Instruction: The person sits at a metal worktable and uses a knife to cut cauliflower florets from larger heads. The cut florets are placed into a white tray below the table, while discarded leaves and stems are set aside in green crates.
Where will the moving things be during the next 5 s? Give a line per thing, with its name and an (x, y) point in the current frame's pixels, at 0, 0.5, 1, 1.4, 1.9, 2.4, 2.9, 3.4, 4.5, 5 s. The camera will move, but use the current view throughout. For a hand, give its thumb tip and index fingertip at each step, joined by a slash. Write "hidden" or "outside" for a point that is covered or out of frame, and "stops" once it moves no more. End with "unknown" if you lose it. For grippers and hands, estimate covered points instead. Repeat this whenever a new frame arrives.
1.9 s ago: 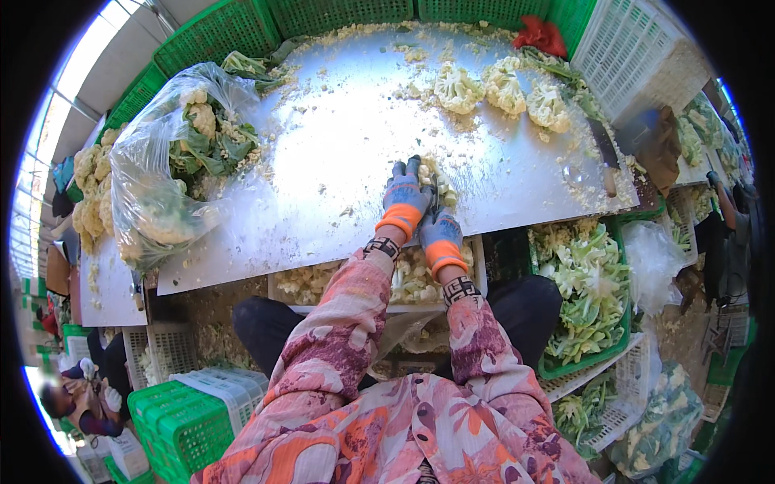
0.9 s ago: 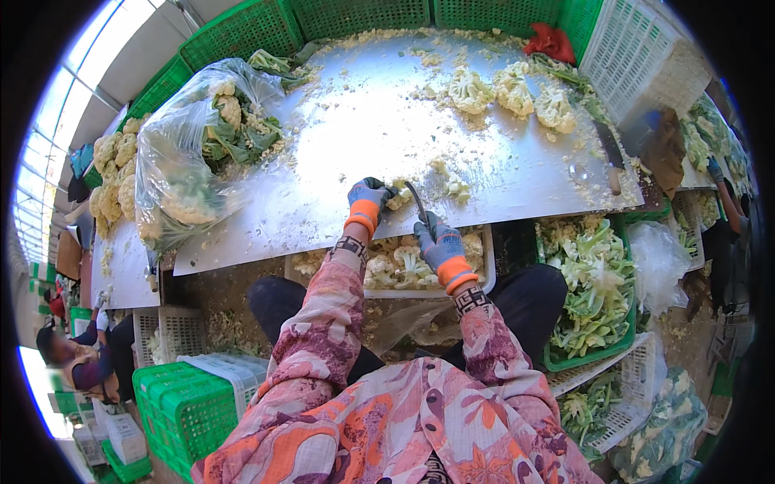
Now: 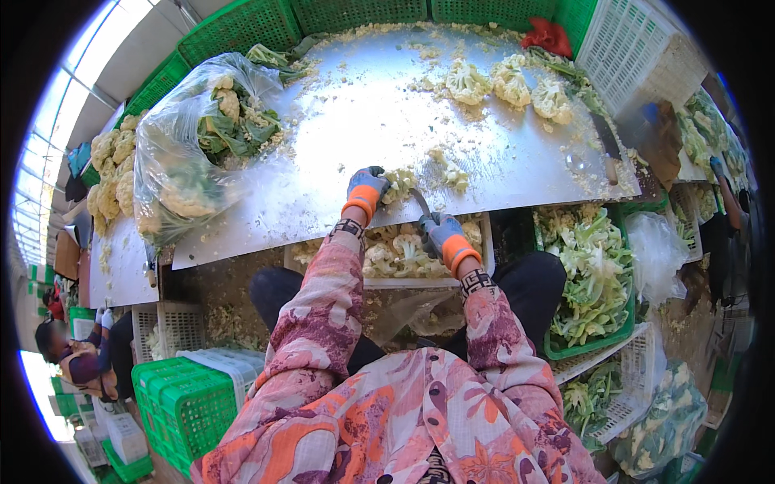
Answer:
curved knife with wooden handle: (424, 207) (451, 192) (463, 193) (454, 190) (479, 167) (533, 198) (582, 232) (622, 265) (473, 227) (485, 195)
cauliflower chunk with stem: (455, 179) (455, 179) (455, 179) (469, 183) (473, 179) (519, 176) hidden hidden hidden hidden
small cauliflower cluster: (398, 185) (394, 227) hidden hidden hidden hidden hidden hidden hidden hidden
left hand: (393, 178)/(390, 171) (390, 228)/(396, 215) (438, 166)/(445, 134) (441, 183)/(439, 163) (429, 197)/(428, 178) (415, 258)/(409, 240) (415, 248)/(408, 224) (415, 253)/(416, 229) (395, 256)/(407, 224) (396, 274)/(387, 252)
right hand: (426, 217)/(429, 221) (437, 213)/(447, 207) (455, 202)/(457, 207) (445, 196)/(454, 203) (466, 187)/(481, 176) (508, 183)/(530, 174) (610, 290)/(632, 288) (605, 260)/(617, 265) (456, 256)/(473, 234) (479, 219)/(497, 196)

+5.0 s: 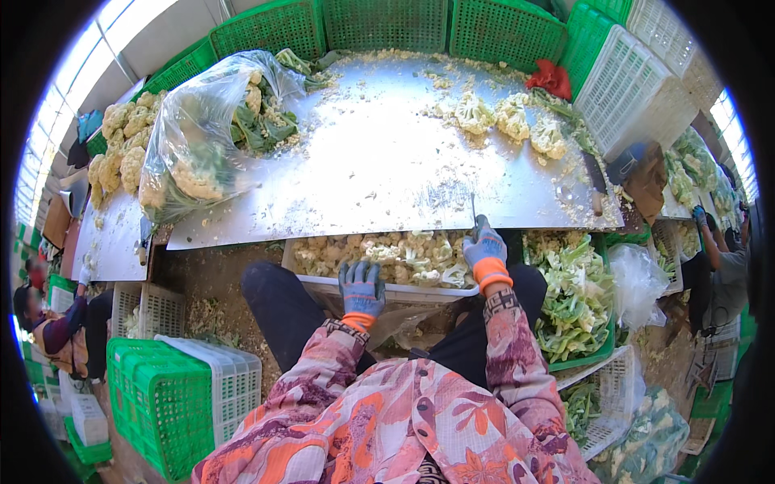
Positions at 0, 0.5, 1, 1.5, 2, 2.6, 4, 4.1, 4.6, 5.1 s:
curved knife with wooden handle: (475, 214) (478, 187) stops
white plastic tray of florets: (385, 260) (386, 262) (386, 264) (382, 274) stops
left hand: (385, 283)/(379, 261) (364, 297)/(357, 277) (357, 311)/(357, 296) (361, 292)/(359, 278) (332, 246)/(325, 240) (361, 289)/(338, 259) (351, 253)/(346, 235) (347, 245)/(341, 224) (392, 268)/(382, 242) (396, 239)/(388, 226)
right hand: (468, 236)/(485, 216) (434, 287)/(441, 266) (446, 303)/(445, 286) (442, 307)/(446, 292) (402, 297)/(401, 274) (364, 270)/(356, 254) (422, 279)/(419, 258) (430, 281)/(426, 258) (443, 250)/(455, 236) (449, 252)/(456, 237)

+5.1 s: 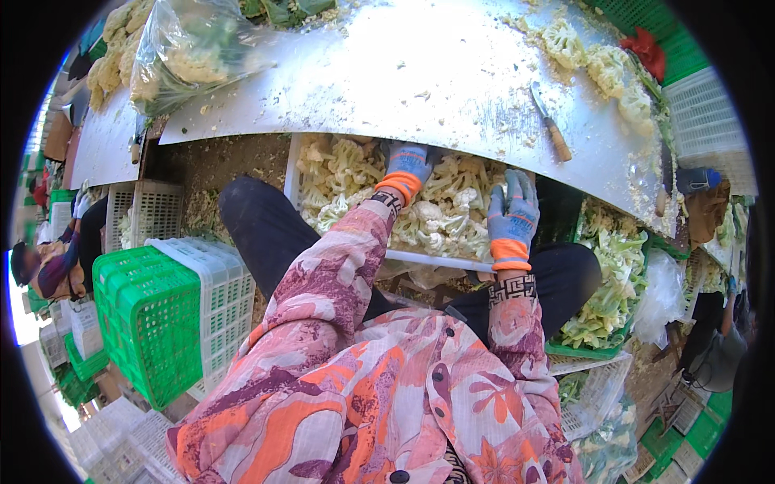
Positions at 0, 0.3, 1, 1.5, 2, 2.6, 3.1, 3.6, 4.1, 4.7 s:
curved knife with wooden handle: (551, 125) (548, 120) (514, 163) (458, 202) (468, 204) (511, 158) (510, 155) (520, 156) (535, 160) (522, 149)
small cauliflower floret: hidden hidden (417, 157) (438, 161) (453, 156) (507, 148) (505, 140) (499, 128) (508, 126) (508, 141)
left hand: (436, 151)/(429, 133) (443, 145)/(439, 125) (416, 151)/(411, 151) (423, 154)/(427, 142) (442, 165)/(442, 147) (493, 148)/(496, 134) (499, 129)/(501, 123) (495, 121)/(496, 113) (499, 111)/(500, 109) (505, 128)/(503, 122)
right hand: (500, 188)/(512, 172) (550, 140)/(562, 124) (499, 194)/(501, 183) (458, 229)/(477, 214) (463, 227)/(478, 217) (502, 184)/(517, 178) (501, 159)/(507, 164) (506, 163)/(512, 170) (523, 167)/(530, 166) (517, 173)/(530, 174)

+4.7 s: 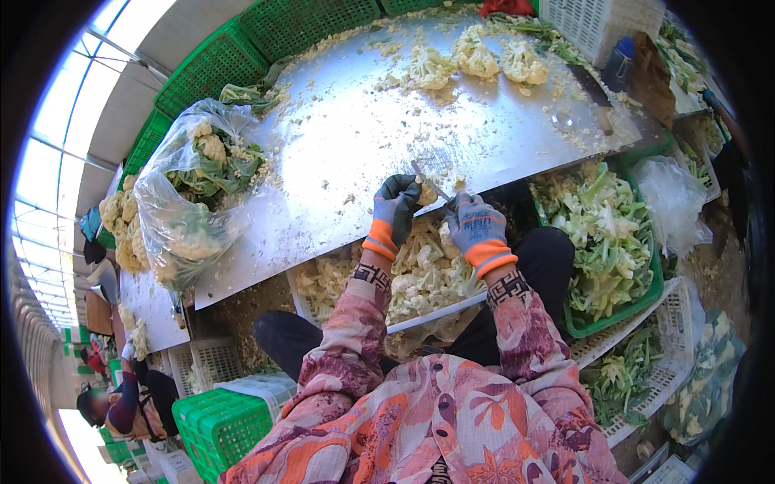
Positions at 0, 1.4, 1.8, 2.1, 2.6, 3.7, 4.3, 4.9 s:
curved knife with wooden handle: (438, 190) hidden (510, 127) (513, 126) (495, 126) (439, 161) (446, 159) (467, 150)
cauliflower head: (429, 68) (429, 68) (429, 68) (429, 68) (434, 67) (413, 152) (431, 147) (393, 165)
left hand: (415, 184)/(413, 180) (419, 288)/(411, 261) (455, 261)/(462, 239) (439, 233)/(431, 222) (442, 82)/(411, 69) (406, 154)/(390, 139) (423, 150)/(405, 134) (373, 162)/(363, 157)
right hand: (449, 210)/(462, 202) (546, 149)/(557, 141) (502, 146)/(507, 143) (501, 147)/(505, 139) (485, 145)/(490, 140) (440, 184)/(448, 163) (445, 180)/(458, 166) (462, 161)/(469, 171)

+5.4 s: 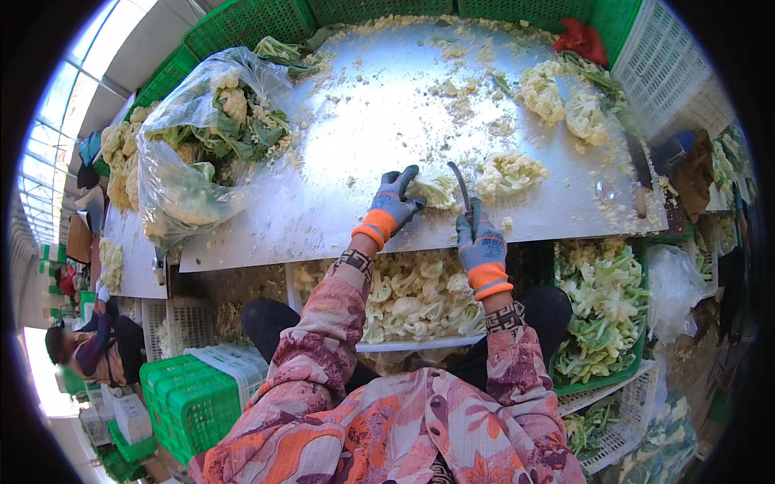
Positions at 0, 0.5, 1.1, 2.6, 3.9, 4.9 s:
curved knife with wooden handle: (465, 198) (451, 200) (446, 199) (517, 217) (441, 222) (431, 260)
left hand: (421, 201)/(415, 169) (420, 204)/(409, 180) (424, 204)/(413, 193) (442, 250)/(440, 215) (408, 194)/(404, 186) (427, 234)/(416, 217)
right hand: (461, 217)/(475, 201) (440, 228)/(457, 200) (442, 220)/(458, 204) (506, 234)/(518, 227) (437, 243)/(450, 223) (427, 278)/(438, 260)

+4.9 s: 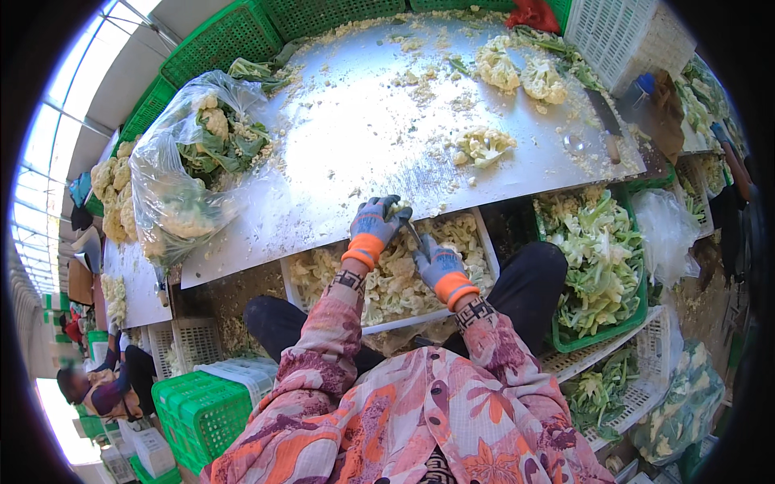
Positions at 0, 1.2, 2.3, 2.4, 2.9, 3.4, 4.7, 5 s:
curved knife with wooden handle: (417, 237) (481, 189) (463, 206) (462, 208) (466, 213) (426, 222) (420, 251) (449, 256)
cauliflower half: (483, 148) (468, 165) stops
cauliflower floret with stalk: hidden hidden hidden hidden (421, 182) (394, 214) (393, 225) hidden
left hand: (408, 212)/(396, 199) (462, 192)/(460, 167) (446, 184)/(449, 169) (447, 189)/(449, 173) (419, 173)/(418, 165) (377, 211)/(383, 199) (386, 221)/(386, 202) (397, 209)/(404, 197)
right hand: (415, 255)/(423, 237) (474, 206)/(486, 198) (456, 226)/(473, 207) (454, 229)/(473, 211) (457, 234)/(470, 221) (423, 246)/(432, 224) (418, 269)/(427, 260) (444, 277)/(449, 266)

